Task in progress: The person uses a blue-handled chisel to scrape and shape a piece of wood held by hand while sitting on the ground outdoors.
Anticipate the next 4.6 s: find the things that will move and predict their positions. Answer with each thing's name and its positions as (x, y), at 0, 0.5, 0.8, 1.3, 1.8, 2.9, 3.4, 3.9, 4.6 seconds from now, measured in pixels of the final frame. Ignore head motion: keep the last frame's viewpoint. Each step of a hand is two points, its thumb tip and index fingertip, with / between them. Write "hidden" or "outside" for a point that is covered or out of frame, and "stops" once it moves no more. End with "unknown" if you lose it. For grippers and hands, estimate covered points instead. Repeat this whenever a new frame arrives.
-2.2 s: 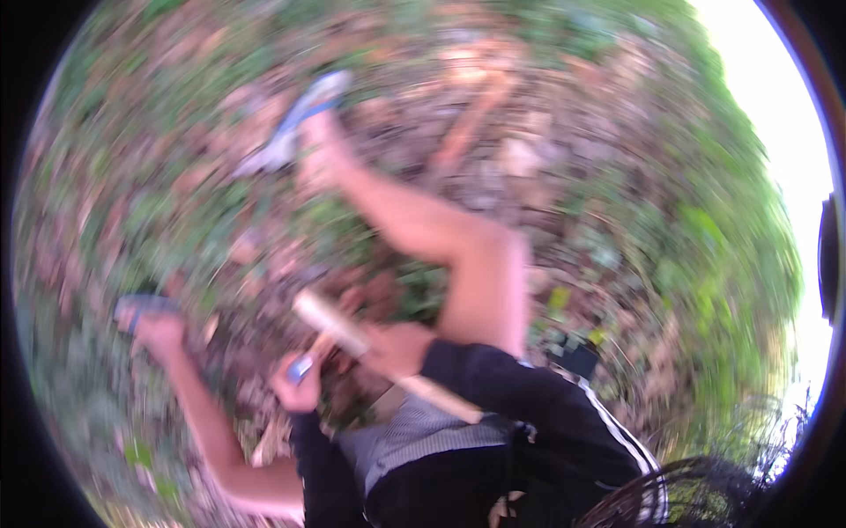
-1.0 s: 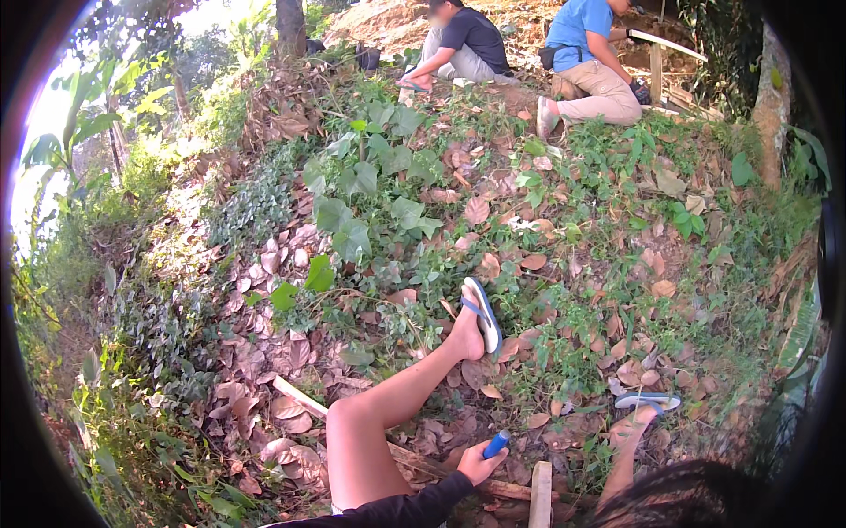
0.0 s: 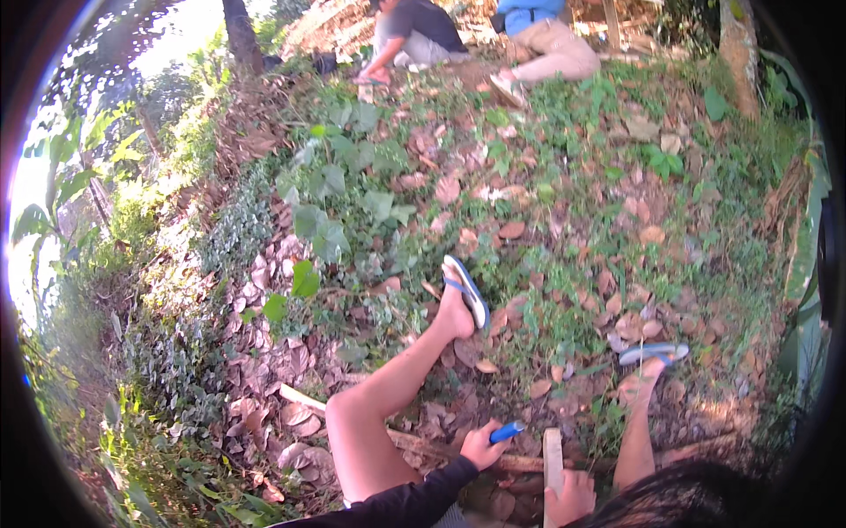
blue-handled chisel: (496, 437) (548, 477) (558, 472) (557, 460) (557, 457) (541, 453) (469, 422) (479, 431) (457, 417)
short pale wooden plank: (554, 482) (581, 503) (603, 501) (644, 513) (642, 504) (601, 510) (591, 503) (580, 430) (579, 446)
left hand: (510, 438)/(502, 433) (555, 481)/(552, 473) (563, 477)/(564, 464) (561, 463)/(559, 456) (562, 461)/(561, 452) (548, 457)/(542, 451) (492, 426)/(478, 431) (501, 437)/(486, 442) (438, 393)/(448, 411)
right hand: (546, 494)/(565, 472) (580, 502)/(585, 484) (600, 501)/(607, 484) (633, 524)/(655, 501) (631, 520)/(659, 490) (603, 514)/(619, 490) (590, 513)/(606, 486) (574, 503)/(597, 457) (575, 482)/(591, 450)

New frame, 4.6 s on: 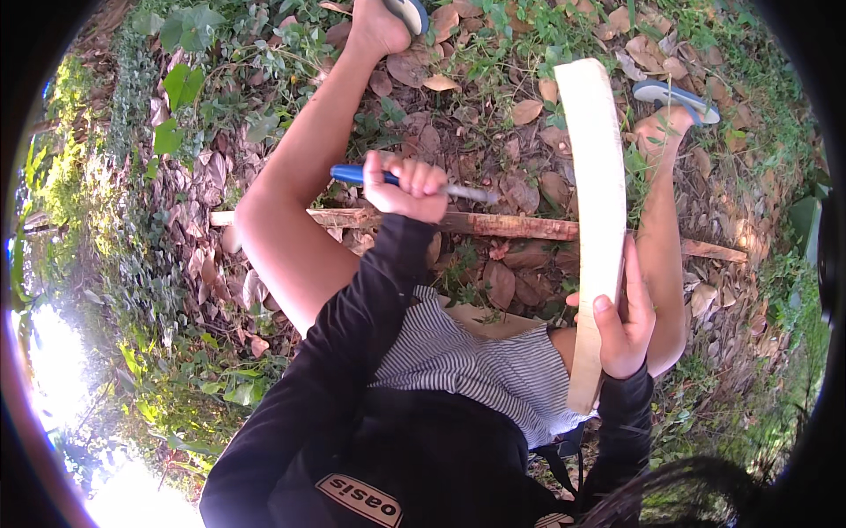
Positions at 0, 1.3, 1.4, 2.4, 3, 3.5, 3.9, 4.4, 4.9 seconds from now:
blue-handled chisel: (407, 182) (544, 265) (544, 265) (536, 243) (524, 232) (421, 214) (426, 216) (417, 205) (409, 194)
short pale wooden plank: (601, 231) (634, 313) (634, 313) (593, 340) (614, 325) (596, 290) (577, 286) (499, 254) (603, 256)
left hand: (370, 152)/(391, 176) (564, 263)/(541, 261) (564, 264)/(541, 261) (551, 247)/(544, 233) (529, 234)/(524, 227) (454, 205)/(438, 220) (457, 210)/(443, 223) (468, 216)/(464, 218) (369, 156)/(395, 181)
right hand: (600, 298)/(618, 239) (628, 339)/(651, 304) (628, 339)/(651, 303) (602, 364)/(626, 330) (626, 335)/(631, 305) (605, 308)/(614, 272) (582, 326)/(599, 281) (585, 344)/(575, 300) (611, 304)/(618, 254)

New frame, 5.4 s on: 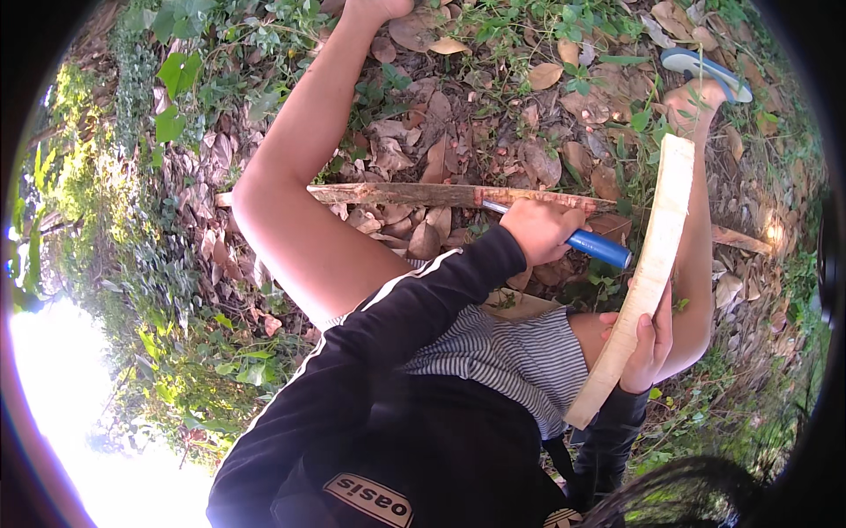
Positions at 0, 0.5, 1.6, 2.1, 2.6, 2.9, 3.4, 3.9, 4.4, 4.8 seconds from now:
blue-handled chisel: (562, 234) (555, 231) (551, 211) (551, 211) (551, 211) (551, 211) (551, 211) (560, 202) (466, 146) (377, 168)
short pale wooden plank: (646, 286) (645, 288) (586, 300) (593, 301) (596, 301) (596, 302) (599, 299) (613, 316) (628, 307) (609, 297)
left hand: (564, 239)/(574, 221) (561, 237)/(571, 221) (305, 275)/(308, 262) outside outside outside (516, 250)/(522, 208) (586, 217)/(579, 199) (491, 160)/(487, 150) (385, 163)/(377, 161)
right hand: (645, 315)/(662, 274) (649, 319)/(667, 279) (591, 317)/(604, 279) (594, 316)/(606, 278) (601, 317)/(615, 281) (601, 318)/(615, 281) (605, 310)/(617, 275) (631, 341)/(648, 305) (642, 316)/(647, 284) (617, 314)/(626, 278)

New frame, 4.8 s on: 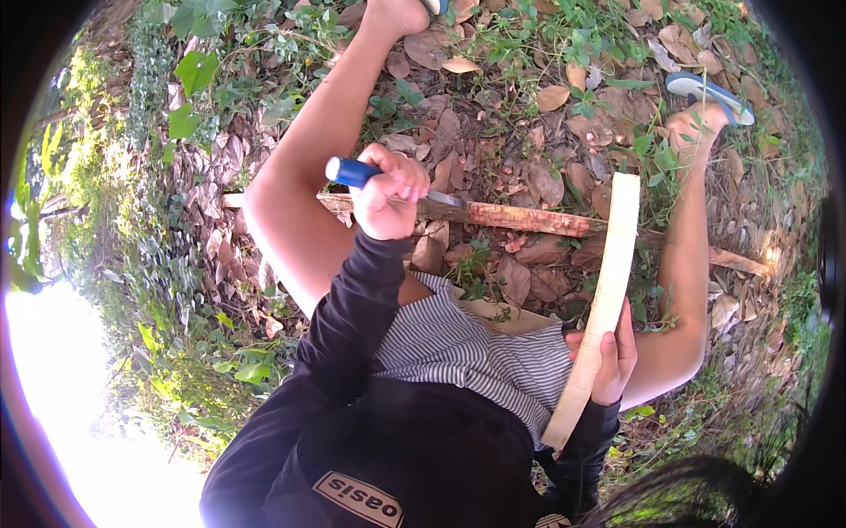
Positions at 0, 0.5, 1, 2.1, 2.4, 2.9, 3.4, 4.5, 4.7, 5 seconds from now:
blue-handled chisel: (387, 182) (403, 192) (421, 204) (438, 214) (448, 198) (405, 217) (543, 254) (550, 220) (559, 223) (546, 218)
short pale wooden plank: (604, 314) (595, 312) (575, 232) (493, 203) (512, 205) (644, 264) (622, 297) (616, 322) (647, 323) (608, 333)
left hand: (395, 177)/(388, 176) (426, 191)/(413, 189) (456, 211)/(440, 209) (474, 214)/(476, 192) (477, 201)/(475, 194) (390, 189)/(406, 213) (566, 264)/(547, 250) (574, 221)/(553, 216) (568, 221)/(554, 215) (551, 223)/(550, 210)
right hand: (611, 331)/(622, 297) (597, 331)/(611, 295) (575, 360)/(603, 304) (558, 343)/(548, 306) (565, 340)/(553, 302) (633, 326)/(646, 274) (641, 338)/(613, 296) (621, 350)/(658, 315) (626, 341)/(660, 309) (613, 346)/(644, 315)

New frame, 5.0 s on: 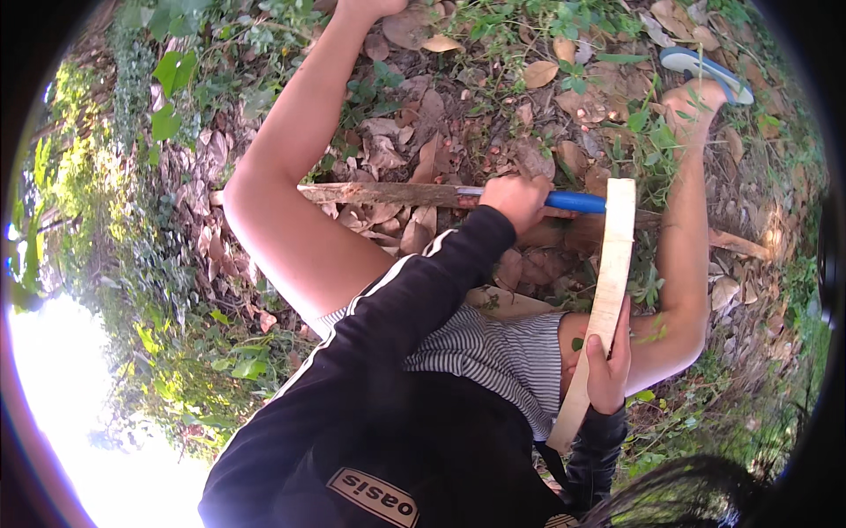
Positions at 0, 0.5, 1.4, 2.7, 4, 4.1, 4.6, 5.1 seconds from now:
blue-handled chisel: (537, 198) (523, 193) (376, 174) hidden (391, 164) (467, 195) (534, 232) (539, 216)
short pale wooden plank: (604, 317) (603, 310) (619, 296) (451, 188) (588, 251) (593, 252) (620, 263) (666, 324)
left hand: (542, 203)/(540, 190) (529, 197)/(524, 188) (408, 163)/(393, 180) (438, 152)/(432, 142) (426, 149)/(427, 178) (490, 190)/(479, 205) (550, 227)/(527, 222) (545, 210)/(533, 207)
right hand: (609, 331)/(641, 298) (604, 323)/(629, 283) (623, 302)/(633, 269) (542, 270)/(510, 186) (577, 277)/(606, 227) (584, 274)/(615, 227) (613, 276)/(643, 238) (657, 325)/(687, 303)

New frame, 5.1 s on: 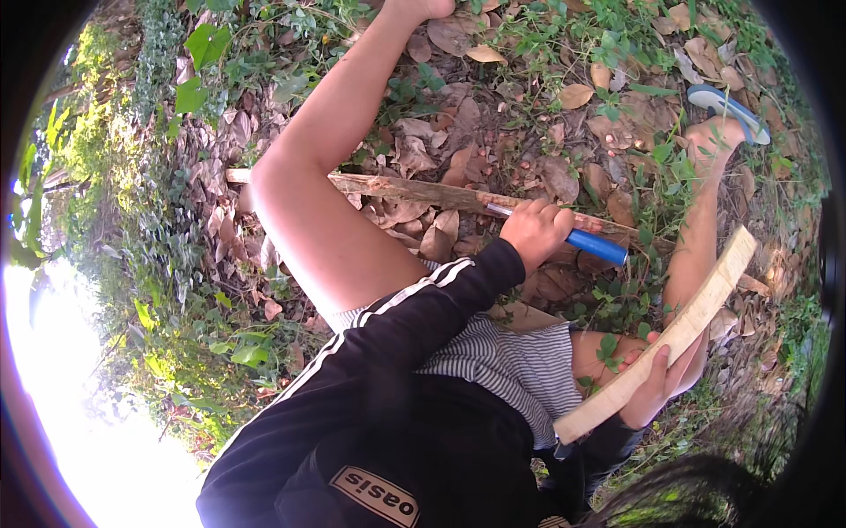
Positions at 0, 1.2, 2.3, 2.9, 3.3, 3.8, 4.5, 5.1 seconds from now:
blue-handled chisel: (560, 232) (397, 161) (423, 175) (450, 177) (439, 179) (476, 147) (483, 206) (587, 193)
short pale wooden plank: (670, 347) (623, 317) (558, 237) (580, 198) (531, 203) (649, 259) (678, 278) (685, 292)
left hand: (567, 228)/(556, 224) (423, 138)/(425, 169) (451, 161)/(438, 186) (472, 168)/(465, 186) (463, 163)/(464, 166) (494, 151)/(482, 153) (483, 218)/(487, 191) (596, 208)/(571, 186)
right hand: (663, 347)/(691, 329) (621, 325)/(644, 294) (564, 310)/(589, 236) (571, 322)/(604, 227) (589, 289)/(595, 215) (646, 272)/(669, 240) (676, 288)/(700, 264) (679, 300)/(703, 275)

